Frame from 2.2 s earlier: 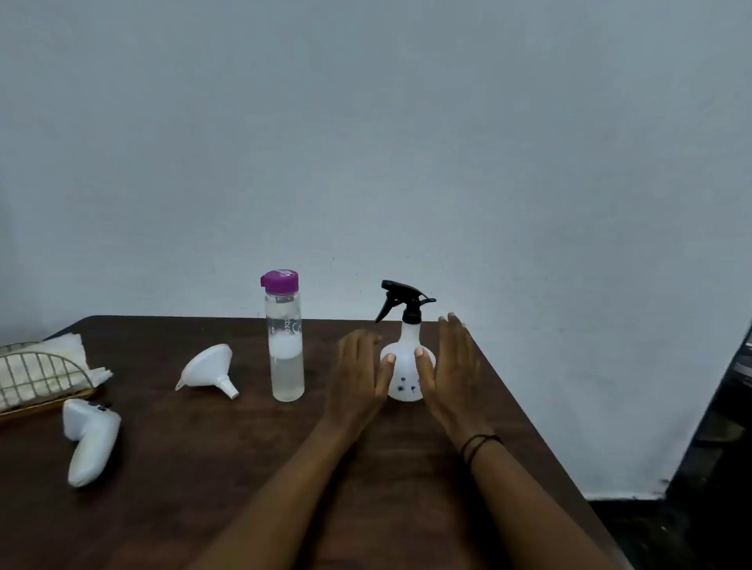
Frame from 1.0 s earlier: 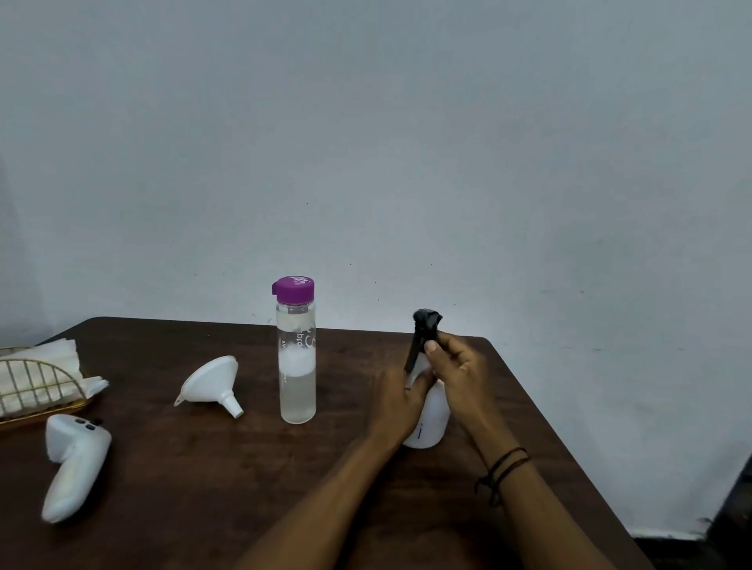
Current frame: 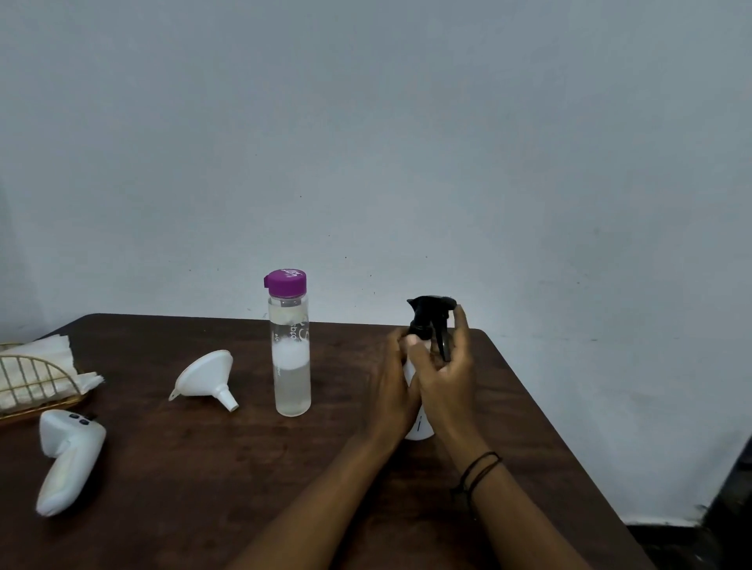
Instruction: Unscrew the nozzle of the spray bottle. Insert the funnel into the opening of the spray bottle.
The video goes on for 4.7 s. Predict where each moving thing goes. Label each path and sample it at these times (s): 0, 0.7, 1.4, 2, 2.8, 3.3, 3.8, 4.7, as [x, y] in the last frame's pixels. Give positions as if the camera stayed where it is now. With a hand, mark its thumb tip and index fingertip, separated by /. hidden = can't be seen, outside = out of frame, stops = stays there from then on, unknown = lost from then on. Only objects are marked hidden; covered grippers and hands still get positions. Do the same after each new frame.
black spray nozzle with tube: [430, 316] [442, 308] [616, 259] [468, 350] [451, 386] [475, 388] stops
white spray bottle: [421, 407] [422, 405] [427, 401] [420, 401] [419, 402] [402, 398] stops
white funnel: [206, 377] [206, 377] [206, 377] [206, 377] [206, 377] [206, 377] [210, 374] [204, 328]
left hand: [427, 357]/[417, 332] [429, 361]/[413, 331] [434, 362]/[413, 343] [428, 361]/[408, 344] [423, 357]/[400, 329] [307, 322]/[303, 309] [177, 363]/[172, 353] [149, 322]/[156, 309]
right hand: [411, 340]/[445, 307] [428, 322]/[431, 311] [571, 256]/[582, 258] [471, 370]/[486, 364] [474, 374]/[474, 376] [372, 325]/[373, 312] [214, 398]/[220, 393] [199, 368]/[210, 363]

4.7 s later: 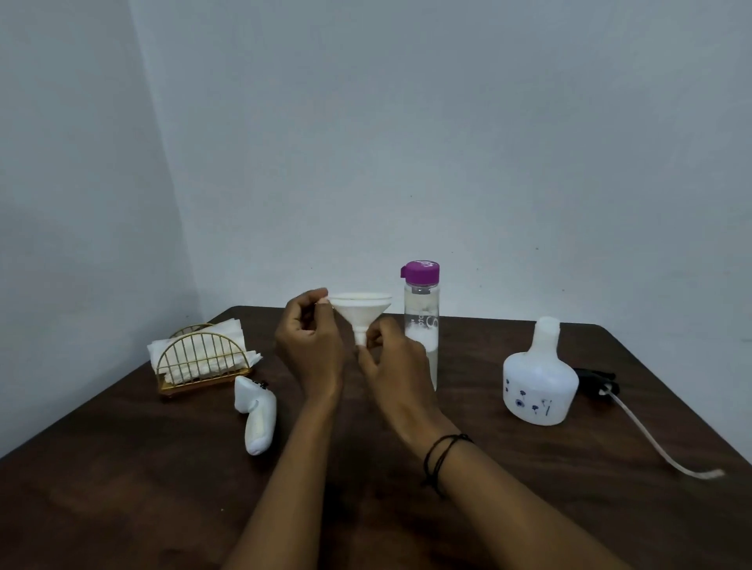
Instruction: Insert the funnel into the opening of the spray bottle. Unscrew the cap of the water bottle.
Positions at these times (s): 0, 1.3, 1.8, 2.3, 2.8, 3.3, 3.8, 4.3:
white funnel: [360, 311] [565, 276] [561, 284] [559, 294] stops
clear water bottle: [422, 333] [422, 333] [422, 333] [422, 333] [422, 333] [422, 333] [424, 341] [436, 345]
left hand: [321, 305]/[325, 294] [535, 270]/[532, 269] [530, 276]/[530, 276] [526, 285]/[525, 291] [472, 266]/[478, 285] [411, 288]/[405, 274] [432, 307]/[404, 266] [443, 311]/[417, 272]
right hand: [358, 345]/[367, 341] [564, 312]/[565, 305] [556, 315]/[563, 301] [551, 323]/[563, 314] [582, 306]/[609, 285] [445, 309]/[444, 285] [416, 285]/[429, 258] [422, 283]/[438, 261]

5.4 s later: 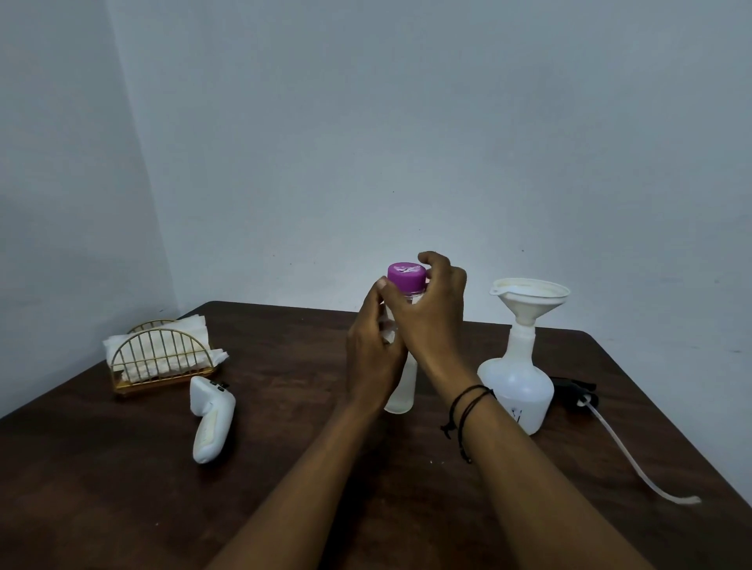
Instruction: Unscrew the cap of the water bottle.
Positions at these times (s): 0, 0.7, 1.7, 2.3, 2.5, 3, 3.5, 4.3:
purple bottle cap: [407, 276] [411, 277] [404, 275] [407, 275] [411, 254] [402, 246] [370, 260] [334, 371]
left hand: [410, 318]/[392, 276] [414, 320]/[376, 274] [410, 316]/[373, 277] [408, 319]/[376, 276] [410, 316]/[375, 276] [362, 279]/[355, 256] [345, 274]/[348, 244] [320, 361]/[319, 377]
right hand: [382, 279]/[421, 249] [396, 280]/[424, 247] [378, 282]/[415, 250] [382, 275]/[419, 245] [399, 261]/[426, 236] [403, 247]/[401, 249] [369, 253]/[363, 265] [378, 317]/[428, 280]

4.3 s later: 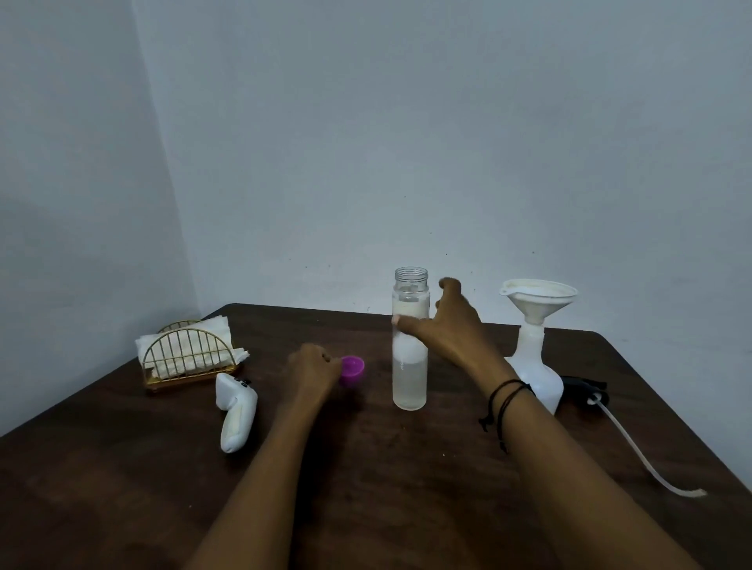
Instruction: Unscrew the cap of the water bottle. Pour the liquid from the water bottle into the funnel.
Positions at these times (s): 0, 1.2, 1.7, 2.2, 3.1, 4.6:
clear water bottle: [410, 341] [524, 325] [645, 353] [652, 326] [633, 294] [639, 287]
purple bottle cap: [350, 369] [350, 385] stops
left hand: [336, 359]/[335, 375] [454, 291]/[459, 308] [514, 280]/[515, 319] [502, 285]/[510, 304] stops
right hand: [392, 317]/[440, 281] [501, 295]/[535, 268] [610, 334]/[629, 301] [626, 327]/[628, 285] [635, 300]/[618, 267] [658, 288]/[629, 266]

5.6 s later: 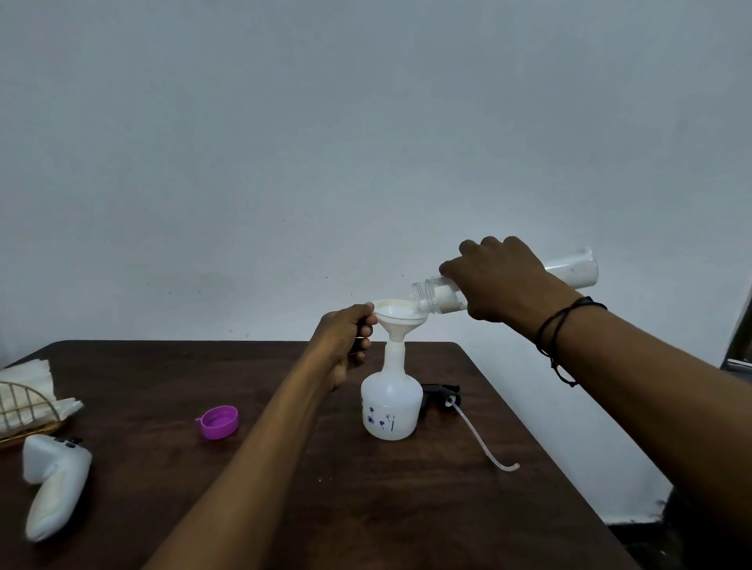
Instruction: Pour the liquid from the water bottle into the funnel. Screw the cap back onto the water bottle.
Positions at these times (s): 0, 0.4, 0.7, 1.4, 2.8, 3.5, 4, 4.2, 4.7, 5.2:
clear water bottle: [505, 282] [485, 259] [486, 251] [443, 310] [300, 385] [304, 394] stops
purple bottle cap: [219, 422] [219, 422] [219, 422] [219, 422] [272, 302] [302, 324] stops
left hand: [372, 306]/[375, 322] [372, 307]/[375, 323] [371, 308]/[375, 325] [349, 287]/[354, 314] [282, 307]/[270, 288] [320, 324]/[307, 304] [318, 318]/[289, 282] [283, 316]/[275, 289] [283, 311]/[270, 299] [292, 313]/[278, 305]
right hand: [475, 285]/[454, 274] [471, 294]/[453, 293] [479, 285]/[457, 273] [425, 322]/[443, 276] [279, 386]/[318, 331] [287, 388]/[318, 330] [295, 389]/[315, 342] stops

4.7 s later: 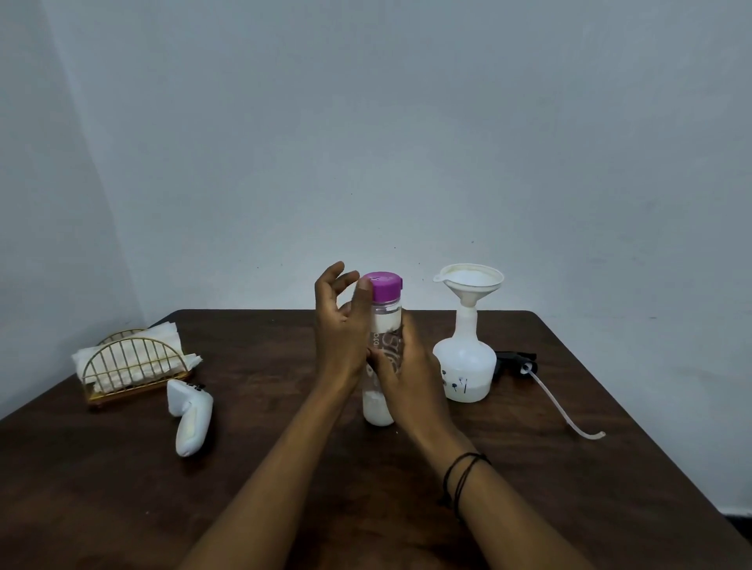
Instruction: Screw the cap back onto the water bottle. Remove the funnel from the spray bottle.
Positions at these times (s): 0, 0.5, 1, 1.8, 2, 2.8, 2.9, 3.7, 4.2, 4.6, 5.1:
white funnel: [470, 282] [470, 282] [470, 282] [470, 282] [470, 282] [470, 282] [470, 282] [474, 279] [399, 278] [377, 349] [360, 359]
clear water bottle: [383, 353] [383, 354] [383, 354] [322, 326] [310, 328] stops
purple bottle cap: [383, 287] [379, 288] [378, 286] [309, 267] [300, 272] [306, 267] stops
left hand: [359, 278]/[346, 267] [367, 278]/[354, 272] [381, 284]/[368, 280] [338, 308]/[295, 272] [329, 312]/[286, 278] [318, 304]/[289, 297] [337, 293]/[332, 292] [438, 274]/[443, 274] [365, 269]/[364, 266] [348, 334]/[352, 334] [331, 345]/[333, 348]
right hand: [368, 348]/[388, 306] [368, 349]/[388, 308] [372, 348]/[383, 311] [370, 347]/[389, 307] [380, 337]/[389, 304] [475, 316]/[498, 287] [474, 318]/[497, 286] [477, 321]/[495, 280] [470, 319]/[497, 282] [458, 338]/[489, 303] [451, 346]/[480, 314]

